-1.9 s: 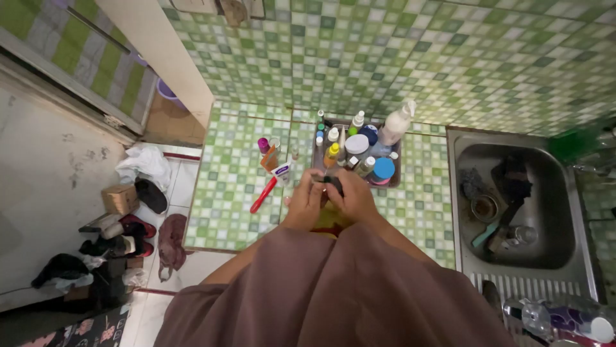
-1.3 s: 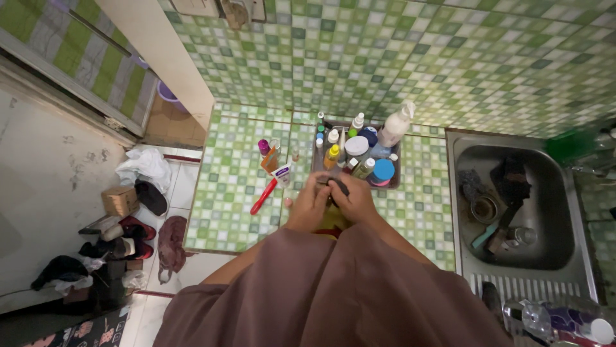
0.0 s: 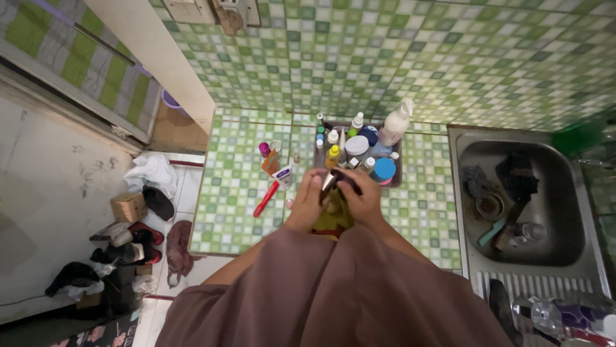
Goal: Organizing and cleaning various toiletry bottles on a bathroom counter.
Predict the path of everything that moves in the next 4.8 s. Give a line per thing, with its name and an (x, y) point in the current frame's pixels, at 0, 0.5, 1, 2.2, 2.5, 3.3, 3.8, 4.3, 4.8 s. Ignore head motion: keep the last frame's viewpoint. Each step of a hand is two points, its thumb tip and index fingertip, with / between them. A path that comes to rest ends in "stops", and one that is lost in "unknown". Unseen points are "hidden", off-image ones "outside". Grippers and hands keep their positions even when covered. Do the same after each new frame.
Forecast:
yellow and black cleaning cloth: (334, 208) (334, 210) (347, 199) (332, 208) (341, 203) (353, 212) stops
small brown bottle with silver cap: (327, 183) (327, 185) (314, 182) (328, 168) (319, 163) (325, 176) (326, 178) (331, 184) (326, 180)
left hand: (318, 178)/(328, 175) (324, 181)/(331, 177) (329, 189)/(325, 180) (342, 175)/(342, 157) (334, 169)/(332, 152) (336, 184)/(339, 167) (338, 187)/(339, 168) (339, 191)/(341, 172) (336, 189)/(336, 172)
right hand: (341, 182)/(338, 169) (330, 186)/(334, 180) (370, 158)/(363, 151) (351, 165)/(337, 161) (361, 162)/(355, 151) (349, 187)/(340, 175) (345, 179)/(347, 170) (346, 180)/(350, 175) (343, 182)/(344, 176)

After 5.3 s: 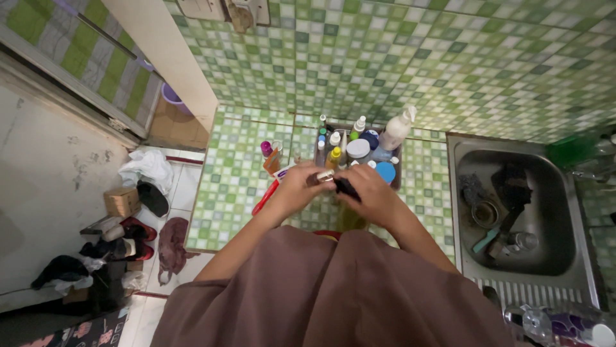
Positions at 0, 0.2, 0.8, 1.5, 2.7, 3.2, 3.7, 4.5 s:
yellow and black cleaning cloth: (350, 209) (351, 210) (349, 194) (349, 200) (347, 201) (334, 205) (336, 200) (326, 201)
small brown bottle with silver cap: (322, 176) (323, 176) (317, 160) (323, 167) (327, 177) (327, 172) (317, 161) (318, 165)
left hand: (334, 188)/(332, 176) (335, 188)/(332, 176) (330, 176)/(328, 165) (333, 180)/(335, 163) (328, 185)/(333, 168) (324, 178)/(335, 160) (330, 173)/(330, 160) (326, 176)/(326, 159)
right hand: (340, 197)/(337, 177) (349, 191)/(340, 176) (349, 176)/(334, 164) (351, 178)/(341, 166) (342, 178)/(341, 172) (338, 171)/(340, 160) (341, 173)/(335, 162) (334, 173)/(333, 164)

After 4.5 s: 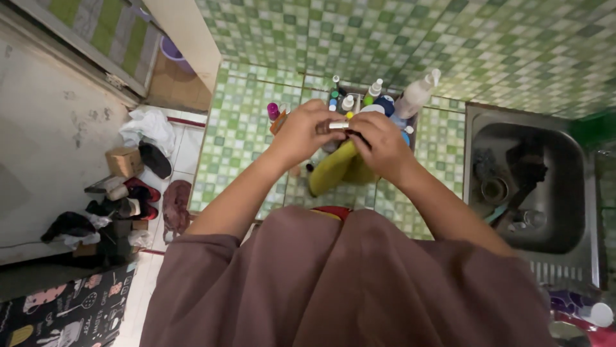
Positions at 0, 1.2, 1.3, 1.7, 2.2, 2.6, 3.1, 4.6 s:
yellow and black cleaning cloth: (339, 166) (357, 170) (352, 171) (347, 178) (355, 163) (347, 166) (337, 177) (343, 176)
small brown bottle with silver cap: (333, 126) (334, 132) (337, 135) (344, 141) (322, 124) (326, 131) (331, 132) (282, 190)
left hand: (341, 139)/(343, 121) (343, 148)/(348, 128) (340, 146)/(349, 124) (335, 146)/(353, 125) (337, 133)/(345, 113) (349, 141)/(350, 116) (351, 142)/(352, 117) (287, 199)/(283, 194)
right hand: (350, 136)/(350, 126) (358, 141)/(353, 131) (356, 137)/(352, 126) (361, 133)/(350, 130) (375, 134)/(374, 119) (359, 128)/(364, 108) (356, 132)/(342, 119) (338, 160)/(341, 154)

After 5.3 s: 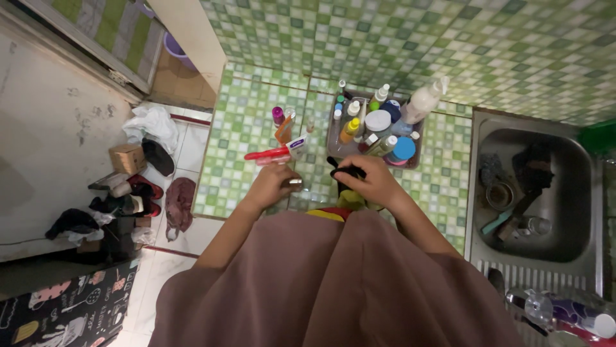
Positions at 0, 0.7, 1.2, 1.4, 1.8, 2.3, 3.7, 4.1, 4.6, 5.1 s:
yellow and black cleaning cloth: (349, 188) (345, 189) (339, 184) (338, 187) (344, 186) (354, 184) (366, 188) (355, 190) (347, 187) (343, 177)
small brown bottle with silver cap: (292, 182) (324, 153) (324, 137) (331, 140) (334, 140) (336, 130) (313, 165) (297, 170) (293, 166) (300, 166)
small clear bottle: hidden hidden (341, 131) (346, 138) (351, 138) (368, 128) (357, 142) hidden hidden hidden
left hand: (297, 189)/(297, 180) (337, 162)/(337, 161) (343, 142)/(345, 132) (346, 142)/(347, 134) (350, 143)/(356, 127) (350, 139)/(354, 127) (315, 173)/(314, 167) (299, 177)/(297, 163) (296, 173)/(291, 158) (287, 170)/(282, 157)
right hand: (338, 176)/(341, 172) (344, 160)/(341, 147) (358, 147)/(356, 132) (353, 149)/(343, 139) (368, 144)/(349, 134) (371, 138)/(373, 127) (351, 154)/(359, 127) (335, 128)/(330, 115) (323, 126)/(326, 123) (321, 120)/(324, 116)

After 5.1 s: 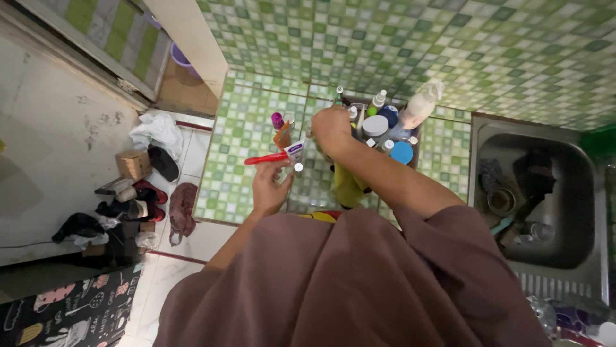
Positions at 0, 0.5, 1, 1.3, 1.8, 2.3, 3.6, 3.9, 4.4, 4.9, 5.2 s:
yellow and black cleaning cloth: (347, 183) (349, 182) (367, 179) (354, 178) (354, 178) (362, 181) (354, 191) (350, 196) (350, 198) (353, 192) (353, 184)
slim white tube: hidden hidden (343, 136) (348, 138) (357, 142) (362, 153) (340, 144) (342, 143) (352, 147) (353, 141) (350, 139)
left hand: (293, 176)/(288, 163) (294, 157)/(288, 146) (342, 143)/(346, 139) (351, 141)/(363, 128) (350, 144)/(352, 149) (356, 147)/(364, 160) (347, 142)/(353, 142) (346, 140)/(353, 135) (348, 141)/(361, 152) (347, 136)/(359, 132) (345, 136)/(356, 129)
right hand: (326, 127)/(329, 122) (341, 133)/(341, 132) (353, 141)/(354, 126) (359, 144)/(353, 114) (362, 141)/(359, 135) (371, 139)/(356, 139) (360, 156)/(357, 144) (353, 162)/(349, 154) (353, 165)/(348, 151) (368, 155)/(360, 150) (372, 155)/(365, 135)

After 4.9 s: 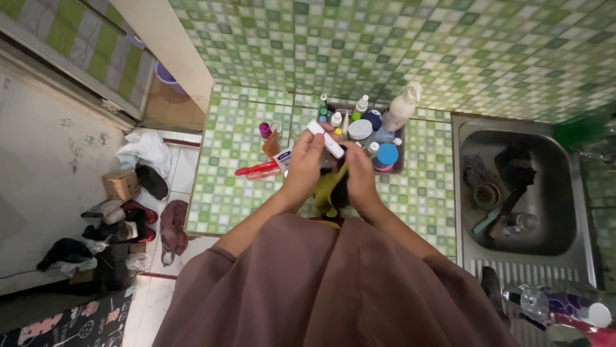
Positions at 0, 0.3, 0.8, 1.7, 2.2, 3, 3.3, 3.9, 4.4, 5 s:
slim white tube: (325, 139) (322, 137) (321, 139) (324, 146) (325, 147) (329, 152) (331, 157) (323, 150) (315, 147) (295, 108)
left hand: (319, 134)/(330, 131) (317, 134)/(327, 127) (308, 132)/(326, 128) (328, 149)/(337, 150) (328, 152)/(336, 153) (328, 153)/(342, 153) (331, 156)/(342, 159) (323, 151)/(331, 149) (316, 149)/(314, 138) (299, 116)/(297, 106)
right hand: (342, 152)/(334, 148) (345, 151)/(337, 133) (338, 162)/(341, 149) (336, 159)/(344, 143) (338, 158)/(343, 152) (339, 161)/(331, 148) (343, 163)/(325, 152) (341, 162)/(325, 155) (335, 159)/(336, 162) (315, 160)/(319, 145)

